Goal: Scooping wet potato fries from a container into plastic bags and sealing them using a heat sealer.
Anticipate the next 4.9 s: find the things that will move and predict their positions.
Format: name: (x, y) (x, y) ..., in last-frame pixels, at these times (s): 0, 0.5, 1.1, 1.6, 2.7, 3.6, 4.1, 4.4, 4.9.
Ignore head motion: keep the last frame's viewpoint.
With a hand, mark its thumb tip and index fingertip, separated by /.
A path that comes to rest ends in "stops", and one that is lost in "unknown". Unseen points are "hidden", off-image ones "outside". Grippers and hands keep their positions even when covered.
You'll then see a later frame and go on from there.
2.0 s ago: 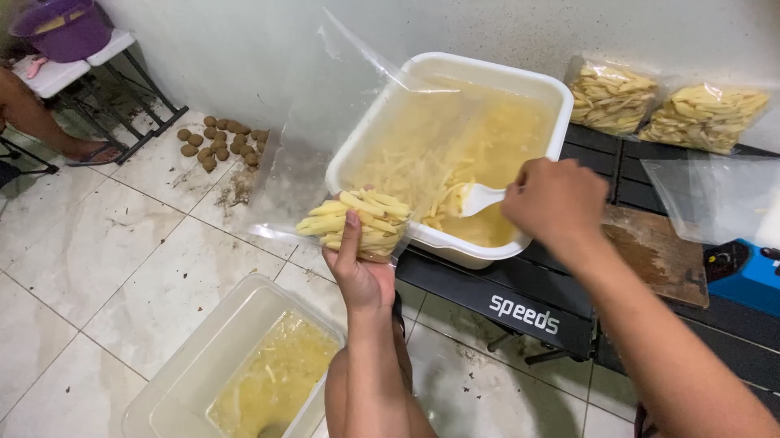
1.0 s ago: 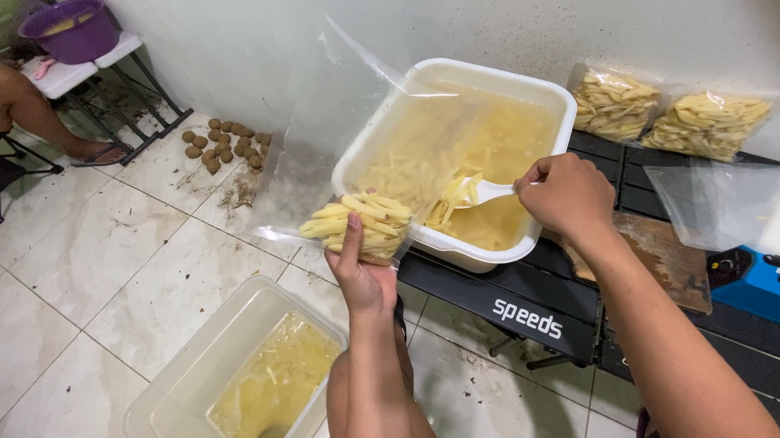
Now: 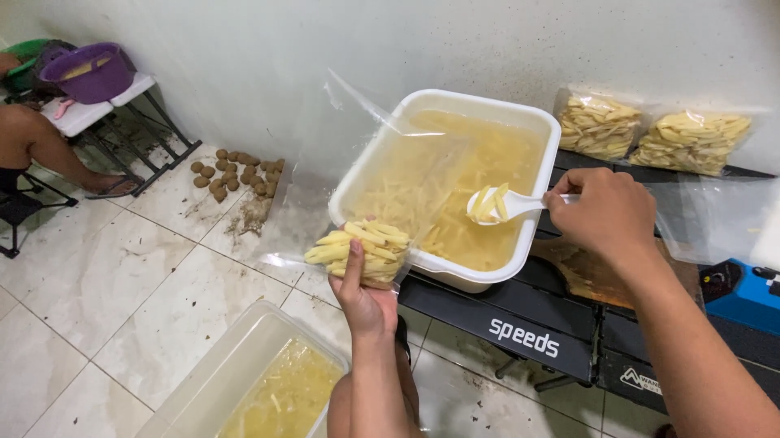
clear plastic bag partly filled with fries: (360, 204) (368, 209) (345, 207) (357, 203) (424, 230) (566, 288) (590, 304) (601, 309) (633, 320)
white plastic spoon: (517, 203) (490, 229) (463, 218) (483, 226) (653, 250) (692, 296) outside outside outside
left hand: (358, 244)/(348, 222) (357, 248)/(350, 227) (338, 251)/(332, 231) (345, 245)/(339, 224) (390, 260)/(401, 241) (511, 302)/(520, 281) (530, 313)/(540, 297) (535, 316)/(538, 297) (585, 343)/(576, 310)
right hand: (557, 199)/(552, 210) (515, 210)/(526, 217) (487, 206)/(493, 206) (504, 213)/(513, 212) (705, 254)/(704, 263) (742, 305)/(725, 300) outside unknown

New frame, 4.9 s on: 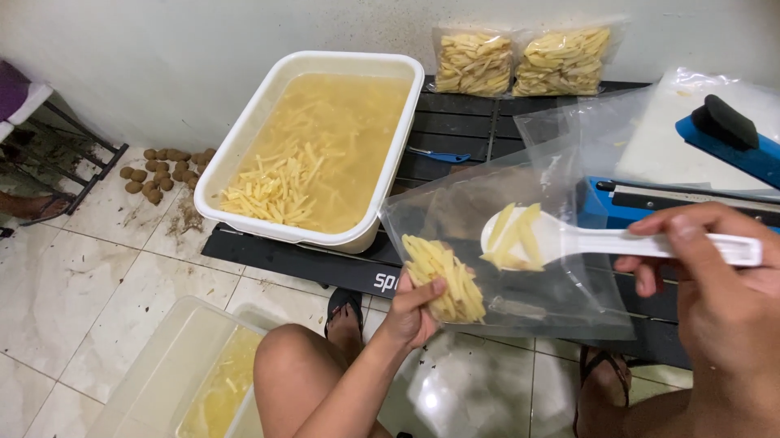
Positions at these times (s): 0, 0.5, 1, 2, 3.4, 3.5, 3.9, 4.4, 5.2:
clear plastic bag partly filled with fries: (490, 253) (489, 249) (485, 248) (532, 275) (509, 262) (511, 262) (514, 254) stops
white plastic spoon: (591, 241) (541, 250) (544, 249) (581, 254) (577, 256) (579, 258) (572, 251) (574, 247) (584, 251)
left hand: (445, 283)/(447, 252) (456, 282)/(452, 252) (457, 281)/(455, 253) (478, 287)/(492, 271) (461, 279)/(475, 253) (462, 277)/(475, 250) (471, 272)/(482, 250) (469, 275)/(481, 255) (466, 270)/(479, 257)
right hand: (676, 217)/(652, 231) (592, 234)/(575, 254) (604, 230)/(577, 249) (632, 209)/(608, 240) (629, 235)/(608, 248) (631, 232)/(608, 249) (631, 214)/(607, 237) (633, 218)/(610, 234) (647, 235)/(645, 231)

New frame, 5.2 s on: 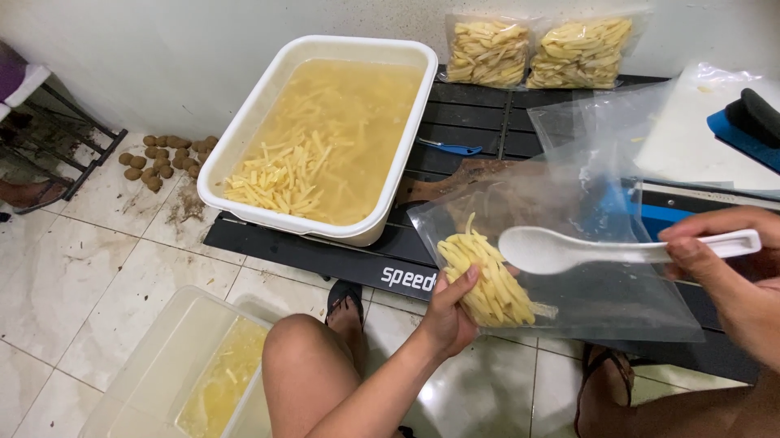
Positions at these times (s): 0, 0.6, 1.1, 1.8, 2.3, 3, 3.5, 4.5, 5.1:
clear plastic bag partly filled with fries: (531, 255) (533, 259) (534, 258) (543, 268) (545, 271) (523, 252) (524, 253) (550, 268) (547, 267)
white plastic spoon: (603, 251) (593, 250) (582, 251) (596, 258) (577, 264) (593, 263) (599, 259) (568, 244) (549, 250)
left hand: (479, 268)/(491, 254) (477, 272)/(486, 255) (480, 271)/(488, 257) (483, 279)/(493, 268) (476, 268)/(496, 271) (470, 267)/(479, 248) (478, 281)/(482, 248) (482, 280)/(485, 241) (473, 259)/(492, 260)
right hand: (672, 235)/(670, 231) (666, 255)/(652, 251) (661, 244)/(642, 239) (681, 262)/(659, 258) (641, 272)/(618, 262) (683, 242)/(664, 242) (699, 242)/(677, 236) (637, 226)/(616, 230) (616, 252)/(590, 248)

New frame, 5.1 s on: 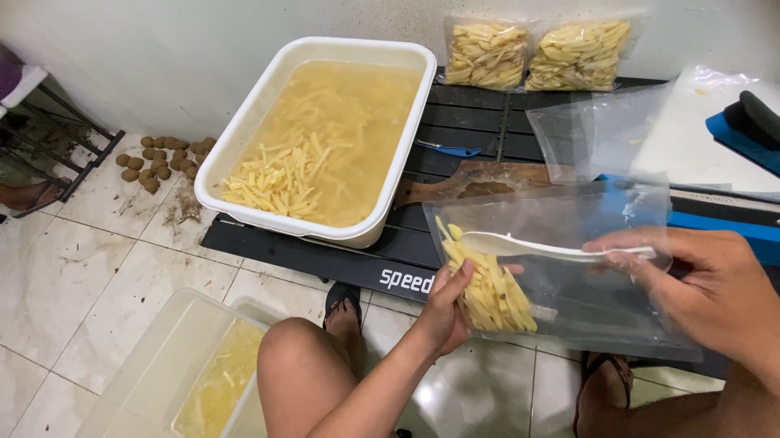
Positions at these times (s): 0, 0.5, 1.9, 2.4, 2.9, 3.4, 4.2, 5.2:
clear plastic bag partly filled with fries: (546, 268) (531, 248) (384, 256) (154, 199) (153, 200) (176, 200) stops
white plastic spoon: (548, 251) (625, 254) (609, 157) (349, 149) (295, 184) (352, 132) hidden (367, 139)
left hand: (472, 259)/(491, 260) (483, 304)/(489, 235) (345, 317)/(345, 239) (166, 265)/(158, 227) (137, 264)/(166, 227) (152, 257)/(185, 221) (146, 263)/(173, 231) (153, 262)/(178, 234)
right hand: (616, 252)/(590, 248) (747, 224)/(720, 229) (638, 238)/(591, 198) (380, 162)/(390, 170) (321, 168)/(328, 182) (373, 126)/(386, 119) (392, 119)/(402, 123) (386, 113)/(408, 125)

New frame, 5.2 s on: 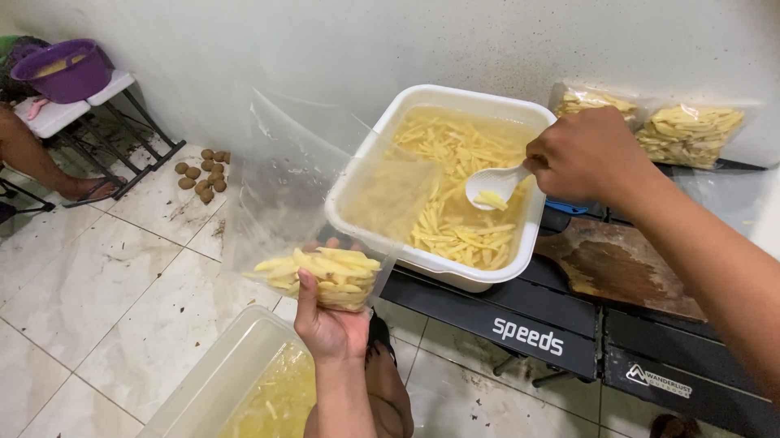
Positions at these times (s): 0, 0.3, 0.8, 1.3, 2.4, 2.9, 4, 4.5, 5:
clear plastic bag partly filled with fries: (323, 217) (323, 214) (328, 211) (328, 212) (329, 212) (329, 211) (334, 210) (339, 211) (351, 215)
white plastic spoon: (506, 181) (490, 207) (471, 226) (493, 216) (485, 202) (487, 228) (490, 247) (502, 241) (505, 227)
left hand: (304, 273)/(314, 248) (299, 272)/(311, 242) (301, 269)/(314, 241) (301, 270)/(313, 241) (302, 269)/(315, 242) (305, 269)/(316, 241) (312, 267)/(322, 243) (317, 266)/(326, 243) (325, 265)/(334, 243)
right hand: (534, 161)/(554, 174) (519, 193)/(531, 197) (494, 214)/(494, 226) (525, 200)/(522, 211) (522, 196)/(521, 212) (502, 202)/(519, 211) (517, 233)/(545, 253) (535, 225)/(530, 226) (538, 207)/(533, 214)

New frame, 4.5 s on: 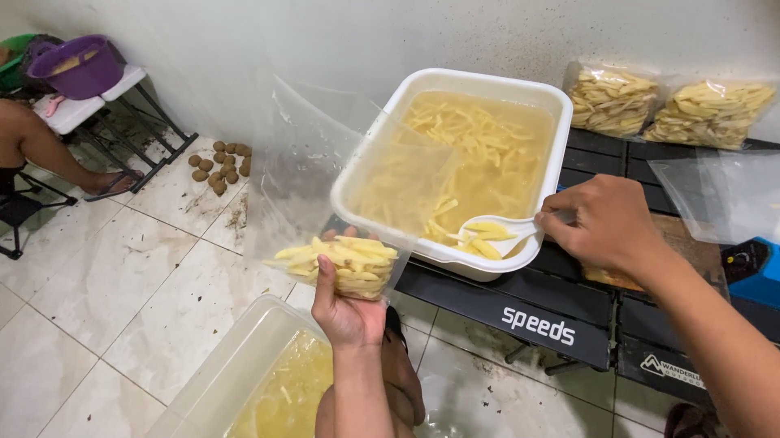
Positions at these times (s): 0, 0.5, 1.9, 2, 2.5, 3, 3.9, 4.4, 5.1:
clear plastic bag partly filled with fries: (344, 203) (356, 207) (366, 201) (366, 201) (378, 198) (369, 202) (374, 204) (395, 206) (589, 277)
white plastic spoon: (512, 231) (514, 216) (520, 214) (523, 214) (533, 214) (539, 212) (537, 204) (575, 190) outside
left hand: (322, 259)/(332, 236) (330, 258)/(339, 236) (338, 254)/(345, 231) (339, 253)/(347, 231) (356, 249)/(354, 225) (329, 255)/(349, 224) (333, 253)/(362, 225) (353, 253)/(372, 229) (513, 309)/(509, 273)
right hand: (546, 214)/(541, 215) (550, 196)/(545, 202) (552, 192)/(552, 198) (554, 193)/(554, 199) (562, 197)/(564, 203) (577, 200)/(577, 203) (574, 199)/(579, 202) (618, 176)/(617, 187) outside

